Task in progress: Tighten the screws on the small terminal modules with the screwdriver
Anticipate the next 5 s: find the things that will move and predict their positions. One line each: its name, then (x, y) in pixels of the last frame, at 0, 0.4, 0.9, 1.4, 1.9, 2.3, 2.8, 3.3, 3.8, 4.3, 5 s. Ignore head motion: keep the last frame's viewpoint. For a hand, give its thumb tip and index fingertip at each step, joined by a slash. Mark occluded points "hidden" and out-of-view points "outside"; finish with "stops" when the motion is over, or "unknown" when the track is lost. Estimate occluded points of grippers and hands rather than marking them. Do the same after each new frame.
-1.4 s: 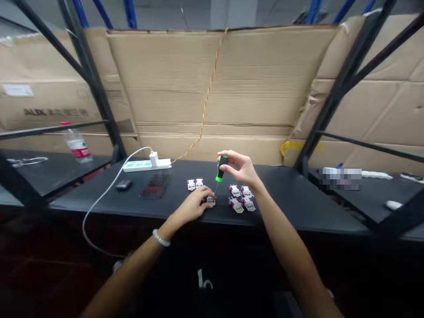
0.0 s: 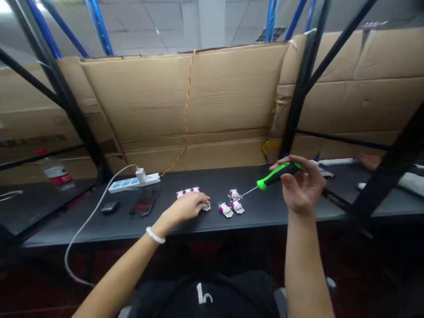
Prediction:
green and black screwdriver: (270, 179) (275, 179) (283, 177) (282, 176) (279, 177) (276, 178) (264, 181) (254, 184) (252, 185) (251, 185) (237, 185)
left hand: (205, 204)/(209, 206) (219, 196)/(223, 199) (221, 196)/(225, 199) (224, 196)/(227, 199) (211, 191)/(215, 193) (207, 189)/(208, 192) (195, 203)/(197, 207) (196, 205)/(198, 209) (195, 207)/(199, 210) (198, 207)/(200, 212) (198, 209)/(201, 213)
right hand: (279, 175)/(289, 159) (286, 175)/(296, 158) (295, 173)/(307, 156) (291, 172)/(303, 156) (287, 173)/(299, 156) (283, 174)/(295, 157) (271, 177)/(280, 160) (258, 182)/(267, 163) (257, 182)/(264, 164) (255, 182)/(261, 164) (240, 184)/(247, 163)

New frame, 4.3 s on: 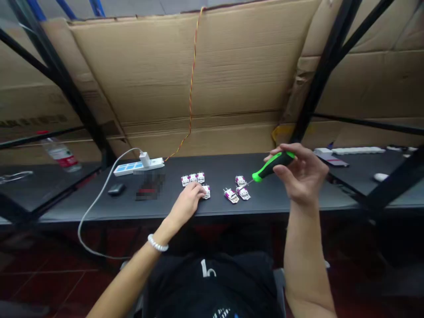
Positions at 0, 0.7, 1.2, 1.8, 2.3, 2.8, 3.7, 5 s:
green and black screwdriver: (265, 170) (249, 171) (214, 169) (211, 170) (208, 168) (206, 168) (204, 167) (203, 168)
right hand: (270, 167)/(279, 148) (252, 169)/(262, 146) (215, 165)/(214, 150) (212, 165)/(209, 147) (206, 163)/(204, 147) (200, 162)/(200, 149) (205, 162)/(197, 143) (202, 161)/(194, 146)

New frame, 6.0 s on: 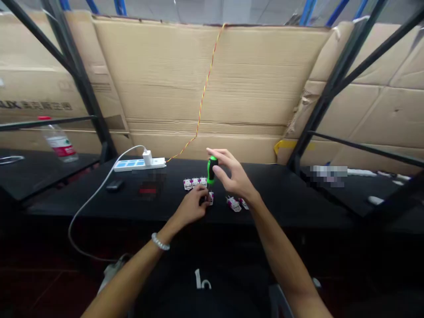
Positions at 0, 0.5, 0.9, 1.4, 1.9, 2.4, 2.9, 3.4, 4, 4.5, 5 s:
right hand: (211, 167)/(204, 154) (209, 169)/(204, 156) (209, 170)/(203, 155) (204, 174)/(199, 157) (208, 168)/(202, 150) (207, 170)/(201, 154) (204, 171)/(201, 154) (207, 171)/(200, 151) (204, 171)/(202, 155) (209, 169)/(201, 150) (209, 169)/(205, 158)

